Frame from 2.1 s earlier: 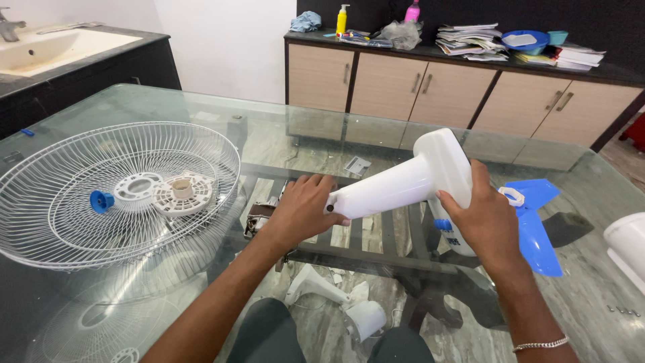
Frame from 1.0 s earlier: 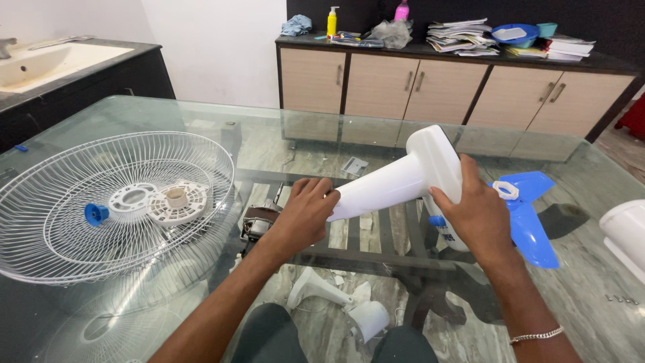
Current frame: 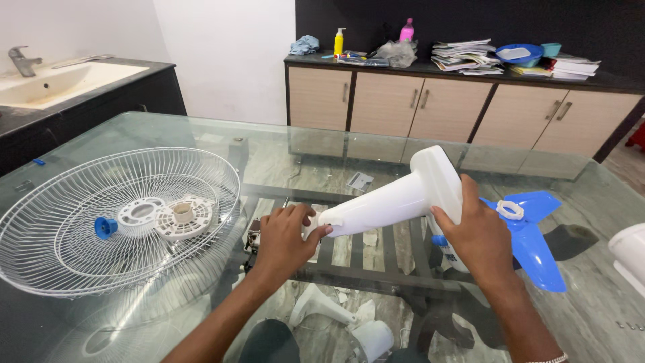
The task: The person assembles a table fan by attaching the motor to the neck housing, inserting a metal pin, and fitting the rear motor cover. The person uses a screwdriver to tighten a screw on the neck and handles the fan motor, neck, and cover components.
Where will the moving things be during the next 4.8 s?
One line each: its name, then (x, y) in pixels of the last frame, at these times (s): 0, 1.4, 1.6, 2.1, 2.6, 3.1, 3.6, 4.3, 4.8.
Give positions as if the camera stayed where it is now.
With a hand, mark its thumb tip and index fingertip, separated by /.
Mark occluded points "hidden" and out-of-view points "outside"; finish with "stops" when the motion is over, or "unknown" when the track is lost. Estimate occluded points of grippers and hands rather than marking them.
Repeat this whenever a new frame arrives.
white fan stand with base and neck: (415, 196) (414, 195) (415, 193) (420, 196) (425, 200) stops
metal fan motor: (266, 237) (265, 237) (277, 232) (280, 234) (283, 239) (286, 238) (287, 239) (279, 251) (279, 251)
left hand: (330, 230)/(313, 218) (338, 226)/(315, 212) (306, 221)/(276, 197) (297, 242)/(271, 213) (302, 245)/(273, 219) (305, 241)/(274, 220) (326, 225)/(300, 210) (350, 210)/(331, 207) (345, 219)/(340, 207)
right hand: (433, 208)/(464, 177) (433, 209)/(462, 177) (435, 215)/(464, 176) (443, 216)/(469, 184) (445, 216)/(478, 191) (445, 216)/(477, 201) (444, 215)/(475, 198) stops

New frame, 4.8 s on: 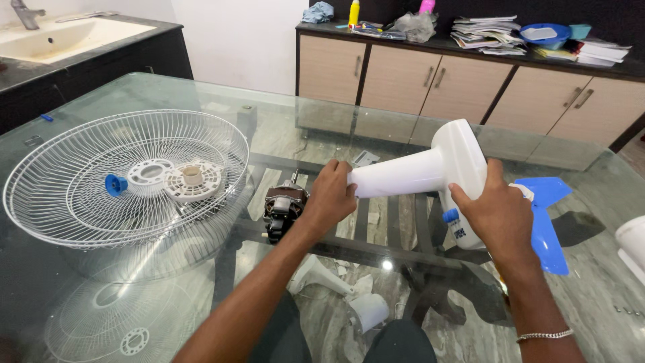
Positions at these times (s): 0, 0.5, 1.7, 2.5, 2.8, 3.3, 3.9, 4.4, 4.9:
white fan stand with base and neck: (437, 170) (438, 171) (434, 172) (429, 176) (430, 177) (428, 176) (422, 173) stops
left hand: (353, 188)/(348, 176) (347, 188)/(352, 174) (345, 182)/(348, 176) (346, 179)/(353, 174) (344, 176)/(357, 172) (342, 176)/(350, 171) (331, 176)/(344, 169) (334, 173)/(343, 168) (338, 176)/(346, 169)
right hand: (451, 189)/(484, 170) (452, 190)/(486, 171) (455, 189)/(484, 163) (466, 178)/(483, 163) (466, 180)/(483, 165) (392, 195)/(398, 170) (367, 197)/(364, 167) (362, 200)/(365, 169) (362, 200)/(367, 169)

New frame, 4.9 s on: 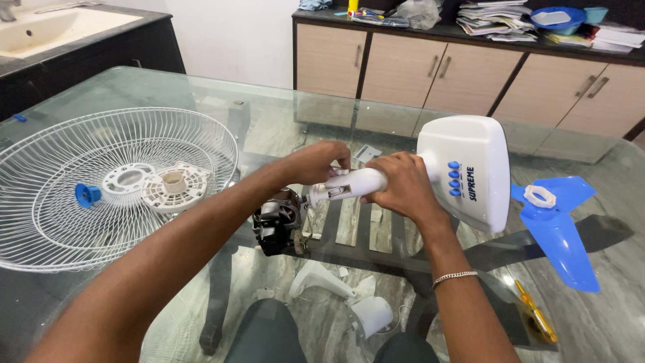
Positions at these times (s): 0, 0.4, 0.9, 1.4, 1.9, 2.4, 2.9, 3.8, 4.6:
white fan stand with base and neck: (426, 171) (426, 173) (427, 176) (435, 176) (443, 179) stops
metal fan motor: (278, 221) (278, 220) (278, 220) (283, 208) (283, 207) (287, 209) (294, 203) (288, 207) (285, 210)
left hand: (334, 176)/(344, 168) (334, 173)/(341, 169) (328, 171)/(345, 165) (300, 213)/(273, 176) (294, 218)/(279, 177) (298, 214)/(280, 178) (307, 202)/(285, 166) (282, 184)/(280, 177) (288, 199)/(273, 182)
right hand: (361, 203)/(367, 169) (363, 201)/(367, 168) (364, 203)/(368, 170) (366, 197)/(376, 164) (373, 204)/(384, 171) (373, 202)/(385, 170) (367, 201)/(378, 172) (314, 237)/(314, 231) (314, 237)/(321, 216)

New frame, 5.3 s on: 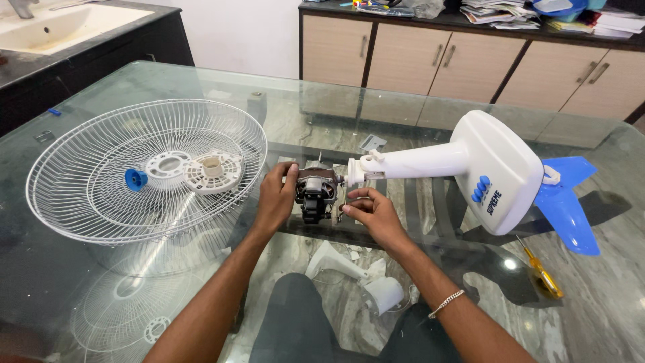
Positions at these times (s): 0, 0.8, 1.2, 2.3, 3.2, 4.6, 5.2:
white fan stand with base and neck: (460, 161) (460, 161) (460, 161) (473, 169) (471, 171) (479, 171) (477, 173)
metal fan motor: (315, 190) (316, 189) (316, 187) (322, 167) (321, 171) (327, 183) (331, 184)
left hand: (292, 166)/(296, 166) (293, 165)/(299, 169) (327, 184)/(300, 165) (335, 194)/(302, 142) (333, 201)/(300, 146) (327, 214)/(320, 153) (330, 213)/(326, 163)
right hand: (346, 208)/(348, 198) (346, 210)/(348, 201) (380, 185)/(388, 161) (401, 175)/(401, 145) (397, 182)/(397, 151) (403, 182)/(403, 158) (404, 188)/(402, 161)

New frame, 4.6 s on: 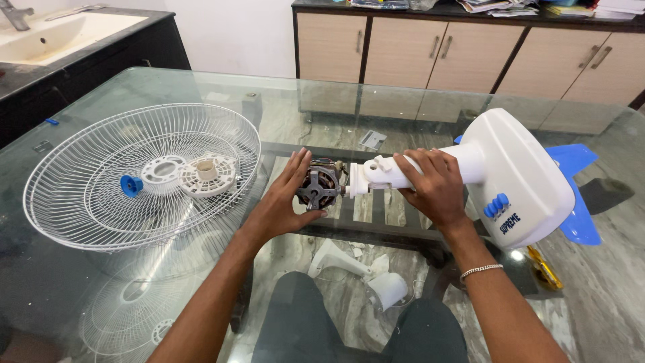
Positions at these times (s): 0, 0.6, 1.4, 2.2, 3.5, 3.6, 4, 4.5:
white fan stand with base and neck: (474, 166) (472, 168) (478, 164) (466, 161) (461, 155) stops
left hand: (322, 216)/(311, 154) (324, 214)/(318, 164) (323, 216)/(318, 167) (308, 220)/(301, 153) (329, 194)/(322, 155) (333, 193)/(321, 152) (419, 244)/(405, 191) (396, 240)/(391, 199)
right hand: (398, 179)/(396, 155) (400, 186)/(396, 159) (403, 179)/(399, 151) (397, 185)/(392, 158) (385, 193)/(394, 141) (384, 202)/(398, 150) (417, 202)/(388, 191) (467, 186)/(429, 169)

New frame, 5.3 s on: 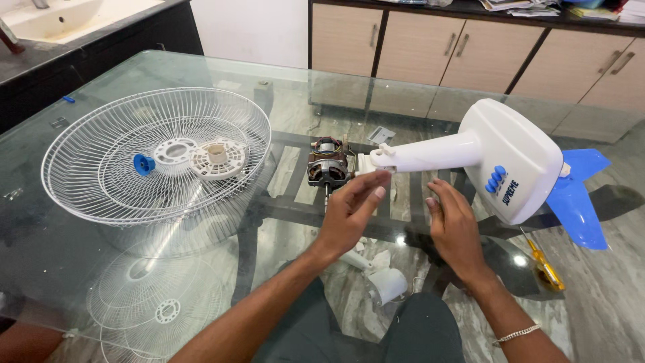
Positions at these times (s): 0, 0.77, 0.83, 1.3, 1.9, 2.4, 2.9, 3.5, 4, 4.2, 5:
left hand: (380, 192)/(386, 172) (307, 168)/(305, 151) (309, 170)/(308, 153) (310, 167)/(307, 151) (314, 169)/(310, 150) (313, 167)/(308, 149) (321, 171)/(312, 144) (391, 168)/(386, 138) (450, 200)/(453, 170) (446, 206)/(448, 176) (458, 203)/(463, 172)
right hand: (429, 201)/(429, 186) (424, 226)/(418, 220) (423, 227)/(418, 222) (416, 223)/(413, 207) (389, 233)/(433, 177) (388, 245)/(390, 221) (394, 226)/(392, 213) (472, 205)/(474, 194) outside outside outside

